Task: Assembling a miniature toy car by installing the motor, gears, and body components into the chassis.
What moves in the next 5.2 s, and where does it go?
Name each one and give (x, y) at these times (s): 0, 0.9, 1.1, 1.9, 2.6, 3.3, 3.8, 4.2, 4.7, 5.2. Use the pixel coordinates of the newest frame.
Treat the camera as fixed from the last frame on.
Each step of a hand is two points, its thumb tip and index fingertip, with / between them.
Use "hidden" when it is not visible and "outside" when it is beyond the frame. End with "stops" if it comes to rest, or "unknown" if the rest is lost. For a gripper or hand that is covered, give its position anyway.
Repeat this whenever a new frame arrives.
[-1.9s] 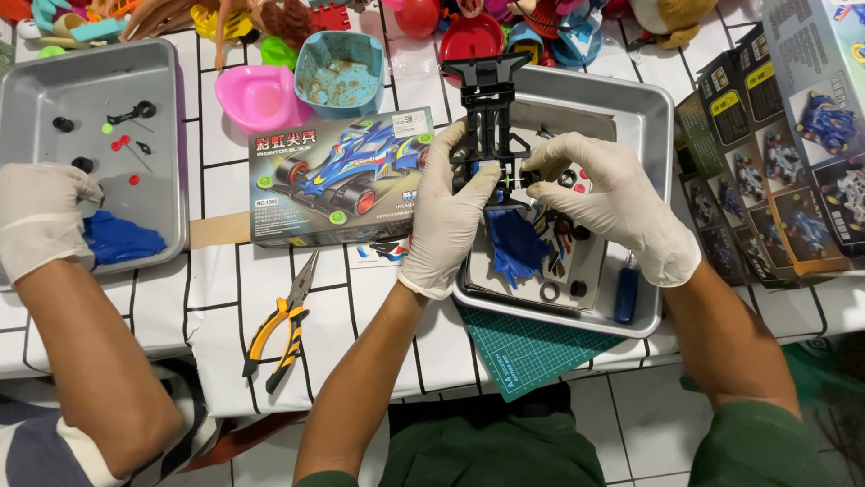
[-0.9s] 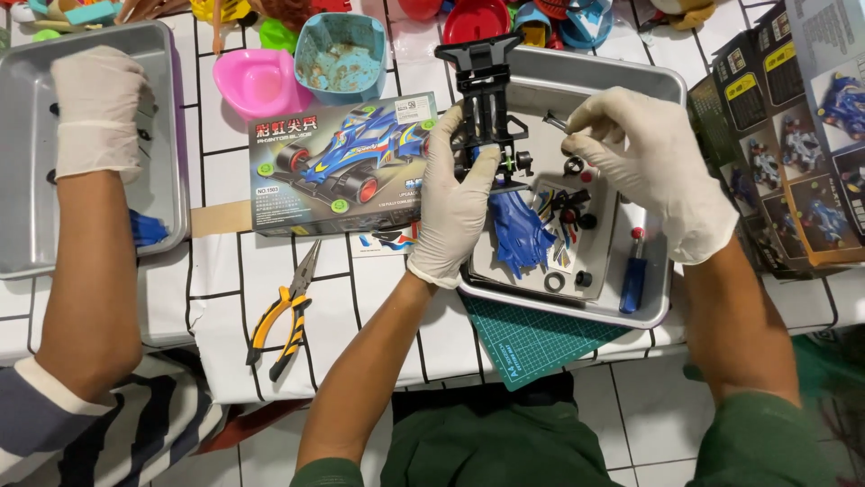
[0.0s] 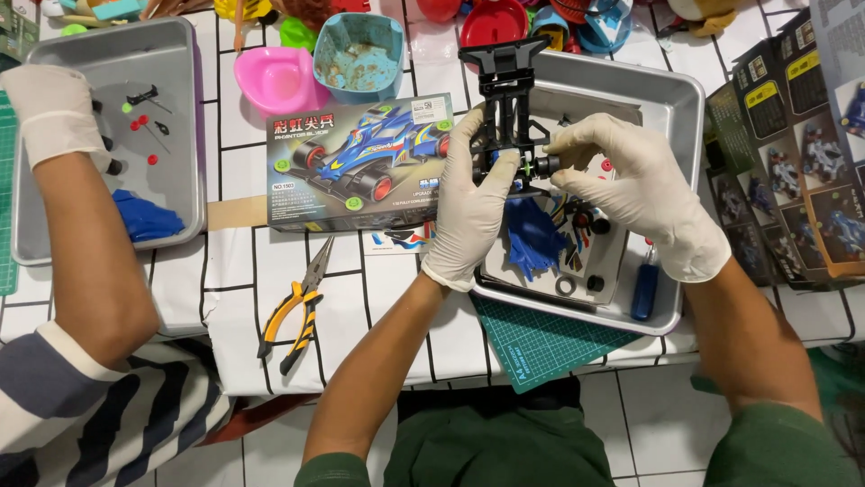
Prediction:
black toy car chassis: (508, 115) (504, 113) (503, 115) (501, 112) (510, 112) (458, 105) (477, 105) (590, 186) (538, 181) (530, 181)
black toy wheel: hidden hidden hidden hidden hidden (588, 148) (549, 160) (612, 118) (613, 114) (571, 137)
left hand: (517, 152)/(484, 106) (515, 151)/(482, 108) (507, 152)/(482, 110) (509, 158)/(478, 113) (520, 160)/(486, 112) (498, 139)/(453, 102) (477, 156)/(457, 131) (513, 154)/(551, 132) (530, 151)/(522, 120) (525, 149)/(519, 119)
right hand: (551, 181)/(549, 152) (537, 163)/(543, 146) (542, 172)/(555, 151) (549, 164)/(550, 136) (544, 166)/(546, 147) (592, 163)/(590, 138) (558, 164)/(546, 145) (620, 116)/(598, 110) (601, 126)/(601, 86) (568, 145)/(567, 105)

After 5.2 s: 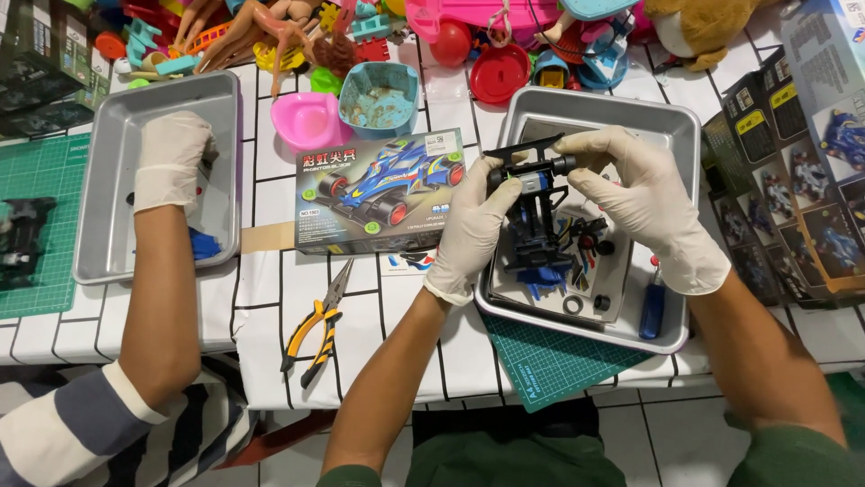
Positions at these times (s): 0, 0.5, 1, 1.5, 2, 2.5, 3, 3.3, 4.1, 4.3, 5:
black toy car chassis: (531, 206) (524, 211) (524, 214) (527, 203) (553, 189) (546, 185) (546, 185) (532, 170) (562, 204) (554, 180) (492, 148)
black toy wheel: (565, 165) (555, 174) (550, 184) (554, 167) (583, 157) (580, 153) (578, 154) (560, 133) (512, 222) hidden hidden
left hand: (525, 176)/(519, 150) (536, 193)/(513, 171) (539, 198)/(519, 177) (542, 191)/(517, 158) (555, 201)/(543, 196) (545, 198)/(547, 177) (543, 199)/(545, 184) (533, 184)/(532, 164) (523, 190)/(554, 186) (531, 187)/(540, 162) (487, 174)/(475, 127)
right hand: (564, 172)/(561, 137) (551, 177)/(555, 152) (548, 186)/(549, 165) (559, 179)/(565, 138) (584, 151)/(585, 139) (567, 184)/(582, 100) (584, 170)/(575, 116) (575, 165)/(569, 123) (595, 160)/(603, 108) (660, 124)/(617, 92) (592, 184)/(588, 175)

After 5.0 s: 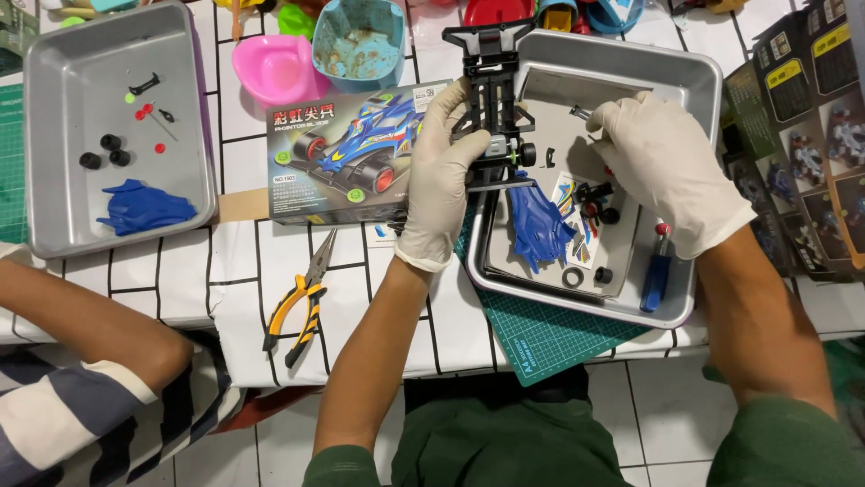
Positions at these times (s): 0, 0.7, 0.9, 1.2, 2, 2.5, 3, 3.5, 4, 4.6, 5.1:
black toy car chassis: (492, 106) (484, 103) (493, 103) (498, 111) (512, 125) (519, 127) (516, 126) (464, 106) (448, 104) (464, 106) (466, 105)
blue car body shell: (537, 225) (537, 225) (537, 225) (537, 225) (537, 225) (537, 225) (537, 225) (535, 219) (588, 139) (545, 170) (545, 170)
left hand: (486, 137)/(472, 79) (482, 130)/(461, 70) (492, 133)/(470, 71) (498, 139)/(474, 74) (512, 146)/(487, 87) (517, 148)/(492, 89) (516, 148)/(492, 90) (466, 125)/(433, 74) (450, 122)/(411, 73) (466, 130)/(425, 81) (468, 129)/(430, 80)
right hand: (600, 147)/(595, 135) (586, 151)/(564, 135) (558, 169)/(555, 181) (572, 159)/(566, 165) (641, 115)/(622, 115) (636, 150)/(626, 139) (591, 184)/(612, 168) (548, 236)/(551, 196) (623, 133)/(609, 111) (579, 149)/(568, 125) (611, 146)/(607, 153)

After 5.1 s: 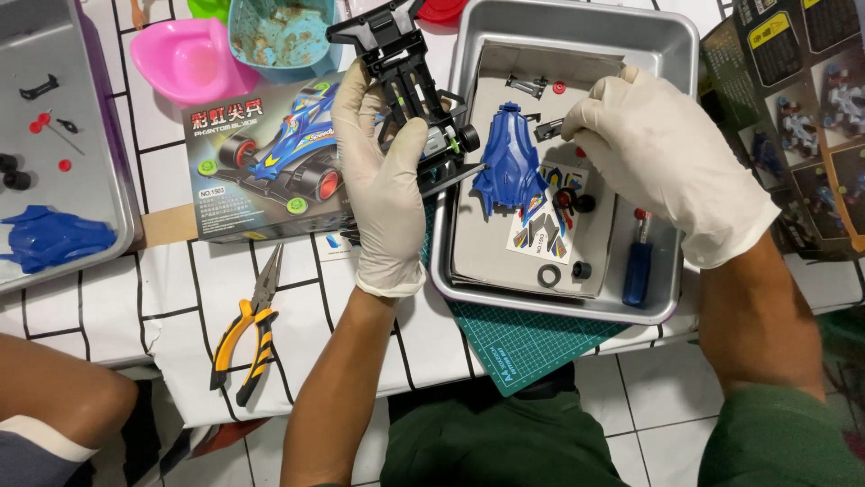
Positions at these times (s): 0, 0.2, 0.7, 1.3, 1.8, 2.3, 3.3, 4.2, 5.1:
black toy car chassis: (408, 95) (414, 92) (441, 107) (450, 113) (472, 124) (474, 128) (511, 150) (516, 177) (503, 179)
left hand: (413, 124)/(362, 67) (423, 126)/(370, 65) (435, 134)/(400, 70) (450, 138)/(412, 71) (461, 146)/(425, 75) (466, 146)/(433, 78) (509, 154)/(507, 148) (510, 160)/(503, 87) (482, 153)/(391, 71)
right hand: (581, 129)/(577, 137) (633, 111)/(605, 95) (577, 130)/(571, 112) (553, 136)/(558, 142) (561, 137)/(554, 117) (566, 139)/(552, 122) (524, 169)/(518, 137) (541, 116)/(523, 127) (516, 143)/(515, 136)

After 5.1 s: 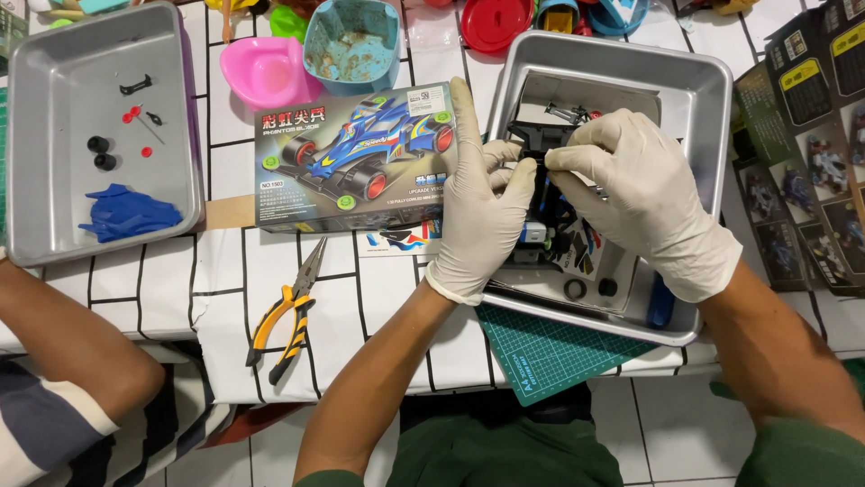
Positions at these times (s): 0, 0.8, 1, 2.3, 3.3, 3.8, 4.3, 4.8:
black toy car chassis: (541, 189) (517, 179) (515, 175) (529, 185) (536, 191) (535, 194) (533, 192) (544, 196)
left hand: (524, 165)/(449, 87) (501, 145)/(483, 107) (497, 143)/(481, 104) (515, 151)/(504, 121) (525, 161)/(516, 153) (527, 158)/(514, 155) (524, 156)/(512, 149) (532, 162)/(521, 153)
right hand: (555, 159)/(556, 151) (604, 129)/(591, 114) (587, 149)/(573, 132) (613, 109)/(588, 89) (549, 147)/(538, 148) (560, 147)/(540, 146) (577, 138)/(566, 132) (555, 166)/(556, 100)

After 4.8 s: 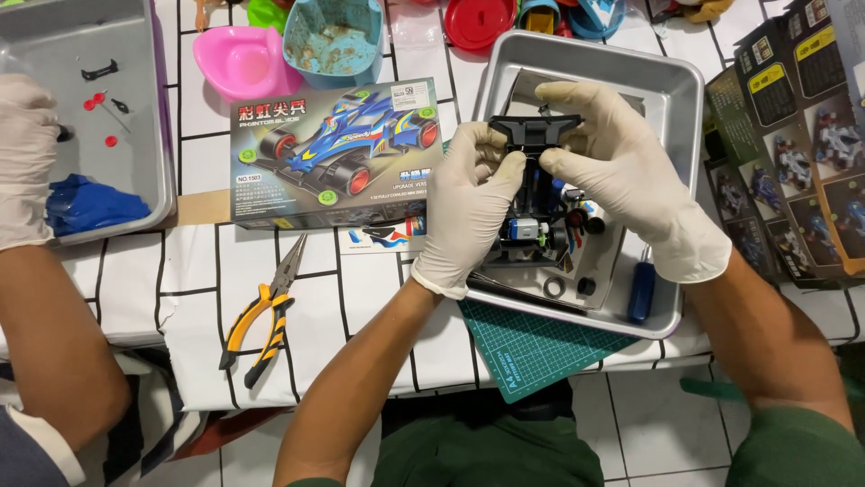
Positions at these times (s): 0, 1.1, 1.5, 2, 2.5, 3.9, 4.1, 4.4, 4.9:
black toy car chassis: (530, 189) (525, 189) (513, 184) (506, 177) (510, 182) (513, 189) (519, 192) (525, 197) (528, 198)
thin metal axle: hidden hidden hidden hidden (580, 154) (561, 131) (557, 144) hidden hidden
left hand: (518, 155)/(507, 147) (516, 156)/(497, 155) (500, 146)/(484, 147) (493, 142)/(492, 139) (496, 144)/(488, 147) (502, 152)/(495, 149) (511, 156)/(503, 153) (516, 168)/(515, 151) (518, 169)/(519, 157)
right hand: (541, 159)/(542, 94) (548, 152)/(541, 98) (602, 119)/(596, 115) (608, 149)/(597, 144) (591, 160)/(581, 164) (576, 125)/(578, 123) (563, 133)/(572, 140) (545, 156)/(549, 155) (539, 157)/(546, 158)

